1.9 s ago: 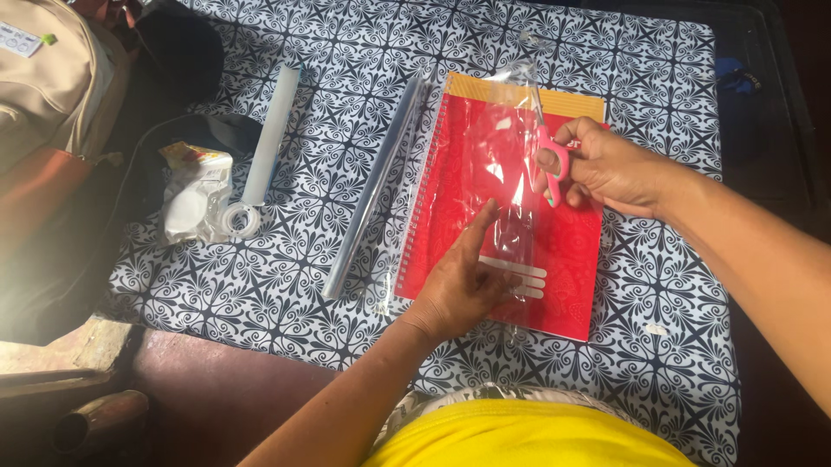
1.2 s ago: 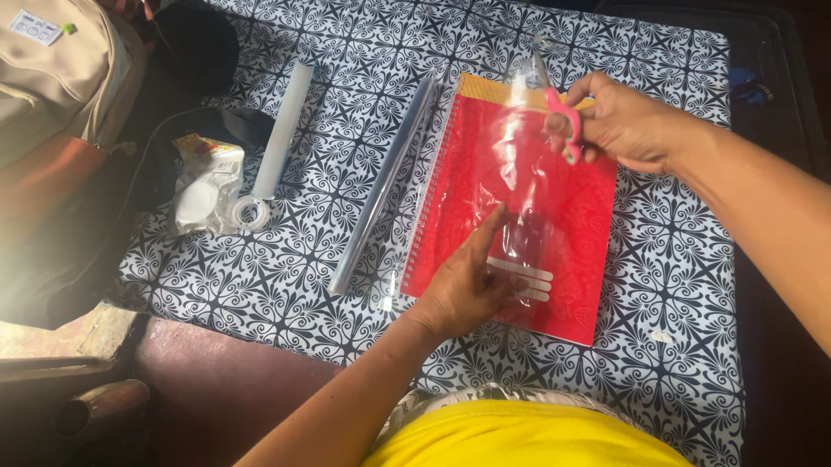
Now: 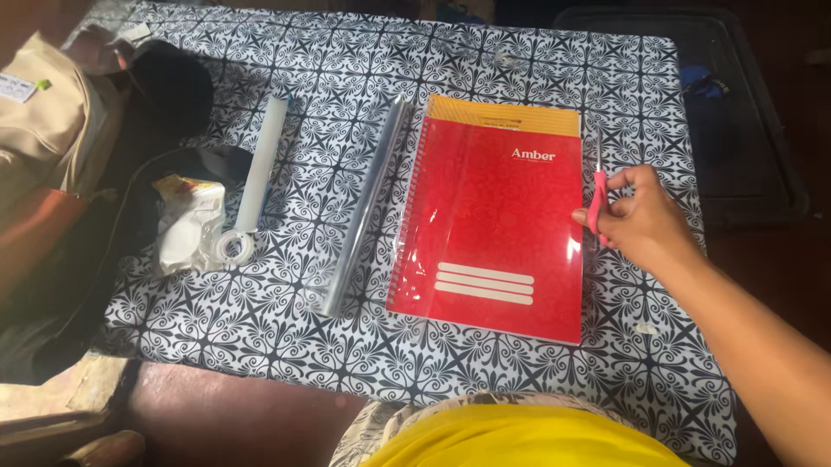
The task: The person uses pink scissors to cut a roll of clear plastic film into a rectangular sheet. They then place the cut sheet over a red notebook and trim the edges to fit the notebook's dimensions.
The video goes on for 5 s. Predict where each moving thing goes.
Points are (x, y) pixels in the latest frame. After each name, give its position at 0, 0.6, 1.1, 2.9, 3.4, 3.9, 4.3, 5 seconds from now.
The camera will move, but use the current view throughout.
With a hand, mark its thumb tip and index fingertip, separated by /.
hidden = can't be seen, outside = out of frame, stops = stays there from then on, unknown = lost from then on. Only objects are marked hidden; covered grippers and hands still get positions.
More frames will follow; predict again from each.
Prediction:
pink scissors: (599, 195) (590, 189) (603, 207) (615, 223) stops
clear plastic film with rolled end: (364, 208) (364, 208) (364, 208) (280, 186) (284, 191) (302, 193) (296, 193) (322, 198)
right hand: (574, 217)/(613, 190) (573, 220)/(609, 191) (611, 240)/(619, 209) unknown

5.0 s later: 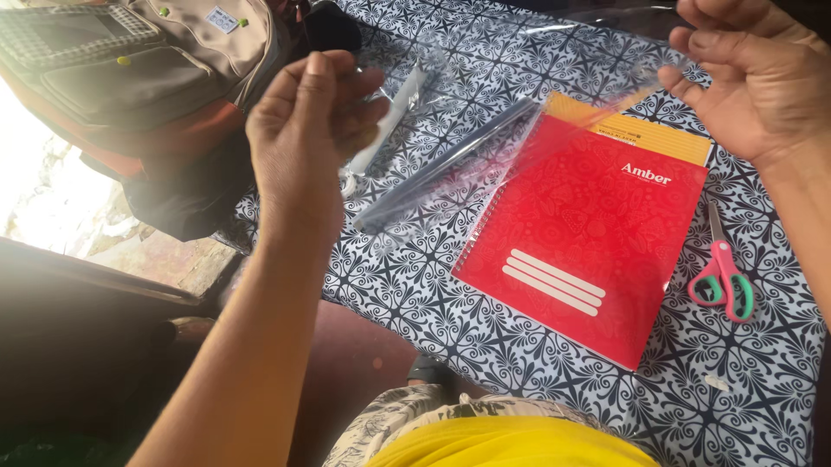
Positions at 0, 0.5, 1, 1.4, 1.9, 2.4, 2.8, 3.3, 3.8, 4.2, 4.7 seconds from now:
red spiral notebook: (584, 236) (584, 236) (584, 236) (584, 236) (584, 236) (584, 236) (584, 236) (584, 236) (584, 236) (584, 236) (632, 227)
clear plastic film with rolled end: (454, 158) (456, 160) (467, 169) (470, 172) (478, 174) (478, 176) (479, 177) (480, 173) (479, 151) (478, 153) (483, 175)
left hand: (326, 62)/(356, 65) (637, 290)/(630, 288) (675, 366)/(677, 357) (681, 380)/(690, 368) (613, 373)/(645, 265) (655, 416)/(679, 295) (673, 425)/(700, 305) (542, 226)/(540, 194) (461, 188)/(447, 181) (473, 187)/(451, 178) (537, 225)/(523, 192)
right hand: (702, 43)/(716, 11) (695, 179)/(701, 172) (714, 255)/(732, 231) (735, 266)/(753, 249) (760, 274)/(785, 263) (754, 328)/(783, 312) (811, 312)/(827, 299) (713, 288)/(741, 269) (719, 281)/(723, 283) (712, 275)/(721, 281) (711, 272)/(720, 273)

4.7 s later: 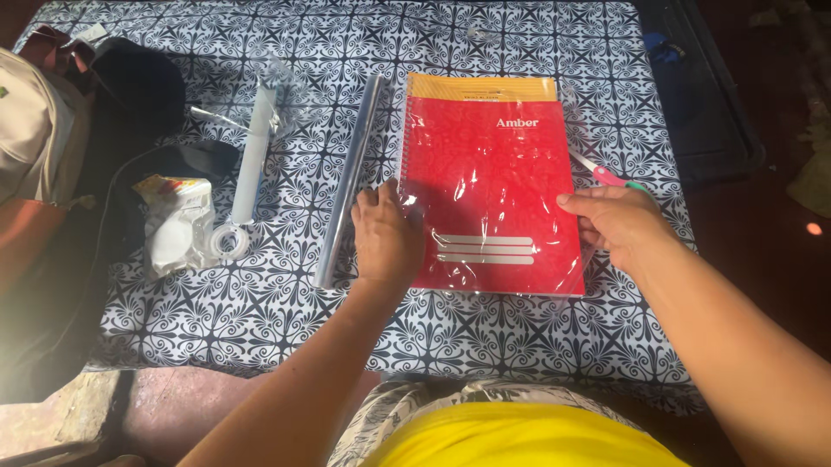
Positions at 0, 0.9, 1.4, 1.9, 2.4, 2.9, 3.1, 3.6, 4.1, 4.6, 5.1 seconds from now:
red spiral notebook: (488, 195) (491, 208) (476, 188) (332, 183) (219, 163) (213, 153) (316, 146) (430, 190) (430, 199) (438, 201) (427, 213)
yellow spiral notebook: (482, 88) (482, 88) (482, 88) (482, 88) (482, 88) (482, 88) (482, 88) (482, 88) (538, 172) (557, 115) (428, 20)
clear plastic film with rolled end: (349, 179) (394, 150) (372, 137) (349, 204) (358, 208) (376, 176) (465, 115) (562, 169) (530, 177) (528, 160) (481, 213)
left hand: (417, 212)/(393, 184) (433, 182)/(421, 173) (418, 157)/(423, 123) (288, 179)/(309, 174) (128, 181)/(163, 180) (128, 182)/(158, 171) (235, 171)/(255, 170) (360, 181)/(380, 183) (358, 204)/(356, 190) (367, 208)/(356, 189) (363, 201)/(355, 184)
right hand: (564, 202)/(570, 200) (551, 214)/(560, 199) (540, 205)/(544, 200) (464, 162)/(443, 177) (351, 178)/(347, 192) (363, 156)/(359, 156) (461, 128)/(459, 119) (552, 178)/(567, 171) (554, 160)/(579, 160) (587, 68)/(599, 59) outside

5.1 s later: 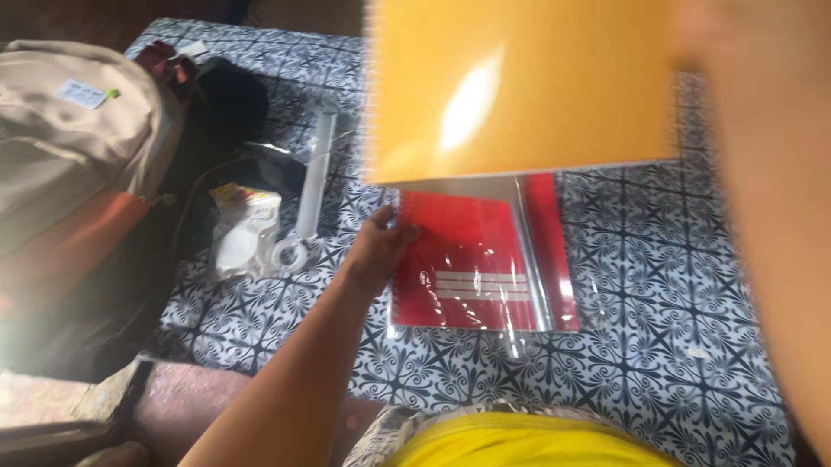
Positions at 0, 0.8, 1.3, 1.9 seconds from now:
red spiral notebook: (478, 246) (475, 231) (492, 220) (492, 220)
yellow spiral notebook: (519, 71) (305, 153) stops
clear plastic film with rolled end: (530, 253) (533, 218) (521, 227) (546, 227)
left hand: (416, 227)/(407, 209) (424, 222)/(419, 211) (486, 237)/(459, 184) (535, 232)/(509, 189)
right hand: (493, 3)/outside (534, 243)/(531, 210) (516, 227)/(538, 222) (589, 257)/(593, 241)

